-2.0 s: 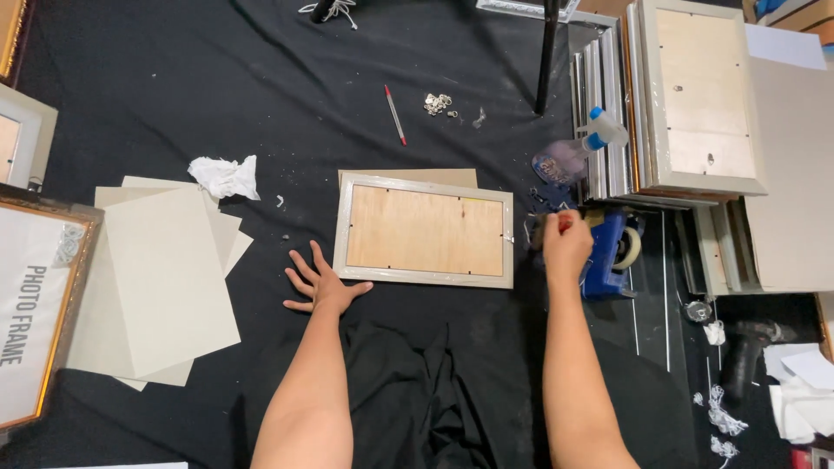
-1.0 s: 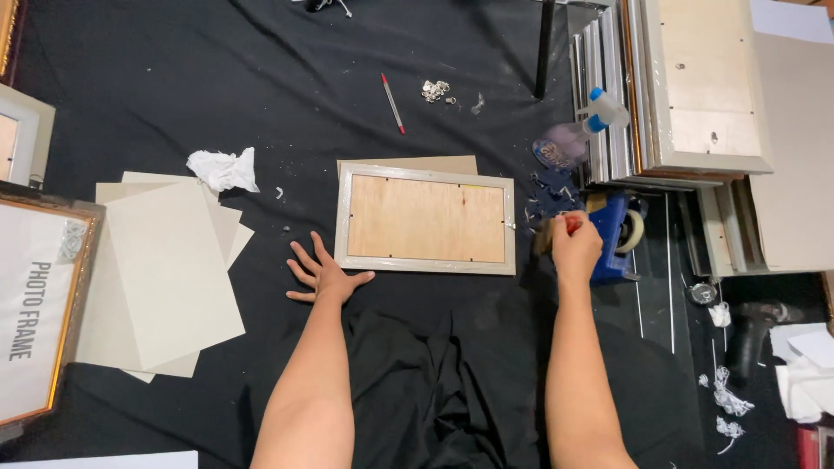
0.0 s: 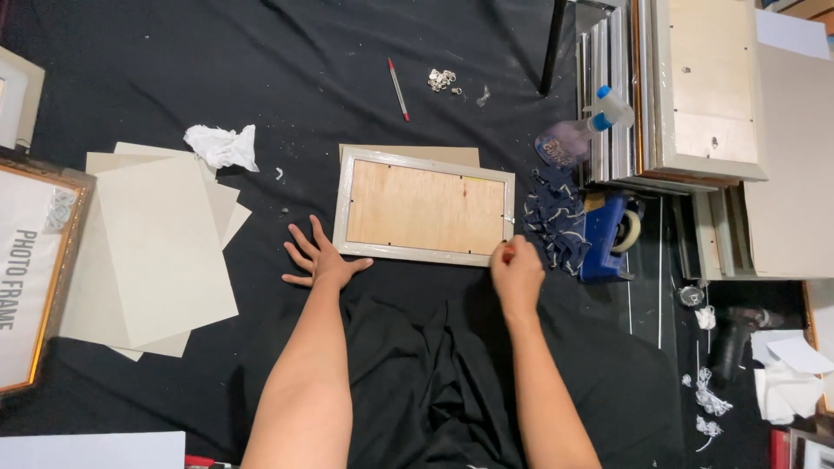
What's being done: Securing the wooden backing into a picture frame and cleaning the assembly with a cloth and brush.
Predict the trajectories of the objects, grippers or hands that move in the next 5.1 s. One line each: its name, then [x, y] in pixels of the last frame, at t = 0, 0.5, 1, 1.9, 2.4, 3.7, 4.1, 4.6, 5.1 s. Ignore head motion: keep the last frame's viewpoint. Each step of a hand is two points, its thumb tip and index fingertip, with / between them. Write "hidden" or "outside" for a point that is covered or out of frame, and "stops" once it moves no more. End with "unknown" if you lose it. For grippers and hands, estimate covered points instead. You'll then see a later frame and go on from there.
wooden paintbrush with red-tipped handle: [506, 254] [344, 223] [532, 233] [537, 194] [331, 164] [411, 168] [467, 177] [535, 180] [523, 201]
right hand: [504, 248]/[508, 252] [357, 218]/[358, 223] [550, 215]/[554, 220] [557, 176]/[555, 183] [345, 162]/[355, 152] [423, 171]/[425, 164] [479, 181]/[481, 174] [548, 178]/[550, 178] [535, 193]/[533, 197]

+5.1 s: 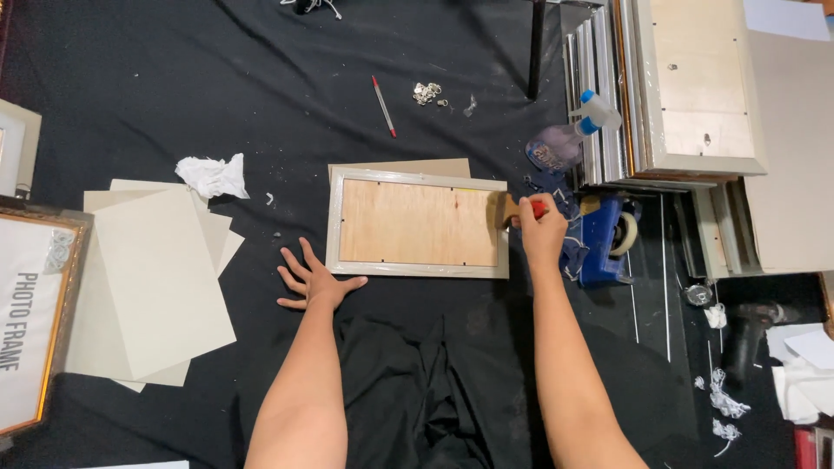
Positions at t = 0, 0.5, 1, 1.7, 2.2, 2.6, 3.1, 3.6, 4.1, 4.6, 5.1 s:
wooden paintbrush with red-tipped handle: [512, 211] [514, 256] [432, 257] [373, 243] [360, 243] [362, 216] [365, 163] [452, 185] [402, 199] [451, 222] [456, 236]
right hand: [523, 203]/[523, 207] [520, 240]/[523, 244] [429, 260]/[433, 256] [370, 249]/[373, 245] [374, 215]/[374, 219] [391, 162]/[389, 168] [387, 145]/[385, 152] [480, 171]/[480, 175] [402, 193]/[408, 197] [475, 207]/[475, 208] [449, 233]/[456, 236]

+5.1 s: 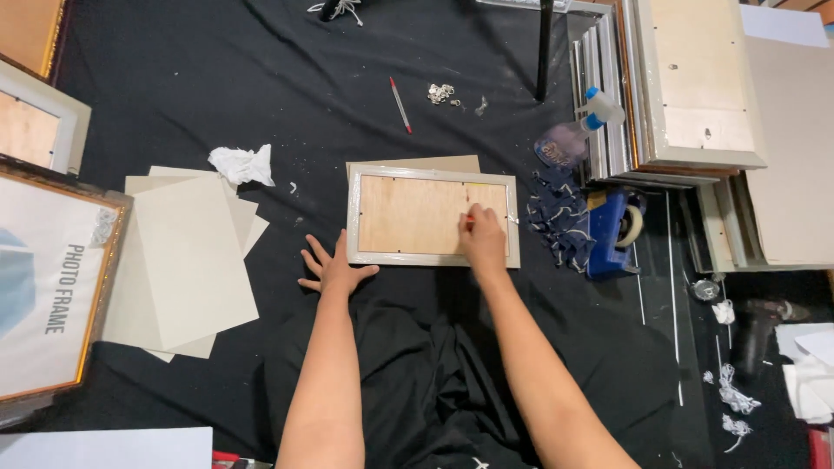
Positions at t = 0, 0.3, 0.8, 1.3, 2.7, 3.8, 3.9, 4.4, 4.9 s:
wooden paintbrush with red-tipped handle: [468, 221] [343, 243] [392, 259] [513, 250] [510, 225] [509, 182] [473, 180] [376, 159] [368, 222]
left hand: [377, 269]/[341, 231] [319, 259]/[306, 244] [323, 256]/[322, 249] [333, 257]/[333, 250] [324, 248]/[319, 248] [372, 249]/[328, 224] [376, 254]/[331, 224] [349, 237]/[333, 230] [309, 230]/[316, 231]
right hand: [462, 219]/[468, 222] [357, 227]/[361, 231] [399, 250]/[402, 252] [519, 242]/[523, 242] [524, 211]/[529, 215] [503, 176]/[510, 180] [467, 174]/[473, 177] [366, 160]/[376, 165] [375, 217]/[380, 218]

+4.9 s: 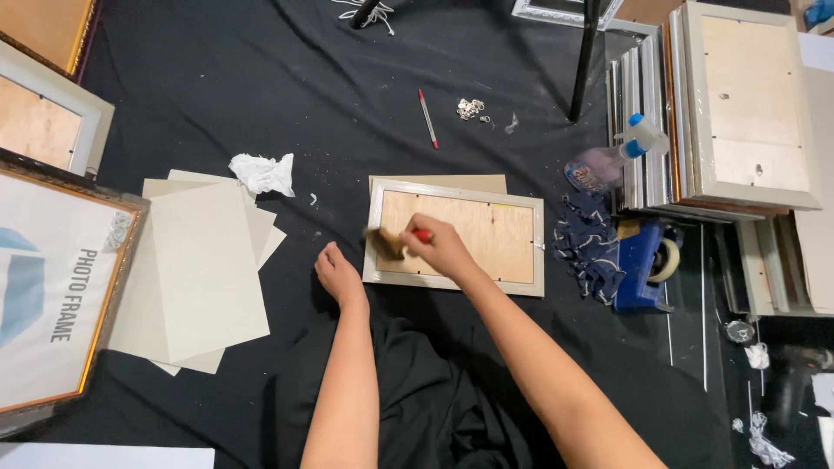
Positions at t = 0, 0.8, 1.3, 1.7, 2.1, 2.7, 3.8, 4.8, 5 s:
wooden paintbrush with red-tipped handle: [395, 241] [549, 215] [404, 209] [565, 197] [560, 217] [557, 245] [418, 256] [425, 197] [526, 208]
left hand: [330, 243]/[337, 244] [415, 265]/[381, 240] [405, 257]/[377, 236] [427, 285]/[390, 236] [419, 287]/[390, 236] [420, 285]/[390, 236] [343, 241]/[353, 234] stops
right hand: [403, 237]/[408, 238] [573, 202]/[571, 207] [420, 201]/[423, 201] [569, 189]/[572, 192] [566, 214]/[568, 220] [563, 229]/[567, 233] [413, 252]/[420, 255] [444, 185]/[445, 188] [543, 193]/[546, 197]

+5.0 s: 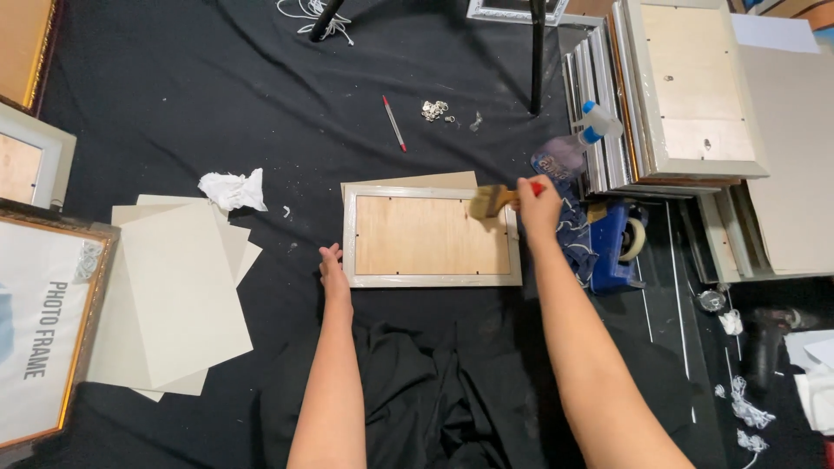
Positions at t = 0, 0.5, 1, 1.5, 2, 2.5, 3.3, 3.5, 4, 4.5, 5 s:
wooden paintbrush with red-tipped handle: [500, 198] [404, 200] [474, 220] [429, 232] [445, 243] [471, 265] [472, 244] [430, 263] [332, 229] [346, 212] [334, 229]
left hand: [320, 246]/[339, 243] [318, 247]/[339, 243] [311, 250]/[333, 242] [310, 249]/[335, 240] [298, 250]/[320, 241] [289, 256]/[318, 246] [319, 264]/[317, 257] [411, 297]/[407, 249] [350, 222]/[343, 215] [364, 210]/[355, 202] [351, 231]/[346, 230]
right hand: [514, 182]/[518, 186] [399, 197]/[403, 198] [489, 204]/[491, 207] [428, 228]/[433, 229] [460, 229]/[463, 231] [469, 264]/[474, 266] [465, 245]/[470, 249] [431, 285]/[437, 274] [512, 245]/[508, 237] [492, 243]/[488, 245] [493, 240]/[487, 242]

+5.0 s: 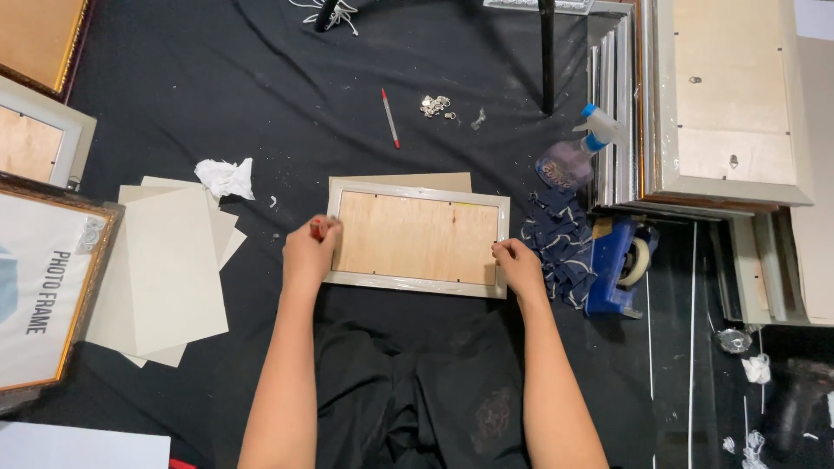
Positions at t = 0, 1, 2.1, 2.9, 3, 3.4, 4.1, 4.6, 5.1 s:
wooden paintbrush with red-tipped handle: [322, 228] [484, 217] [486, 268] [463, 270] [428, 276] [394, 266] [308, 244] [348, 219] [377, 194]
left hand: [338, 231]/[335, 229] [491, 235]/[504, 223] [499, 271]/[489, 263] [467, 269]/[453, 272] [427, 272]/[413, 277] [394, 265]/[386, 268] [315, 245]/[309, 241] [362, 237]/[360, 226] [387, 211]/[387, 201]
right hand: [498, 248]/[493, 249] [521, 234]/[516, 230] [551, 229]/[547, 224] [546, 228]/[542, 224] [546, 228]/[541, 223] [537, 226]/[532, 222] [534, 226]/[528, 221] [527, 227]/[522, 223] [526, 227]/[520, 222]

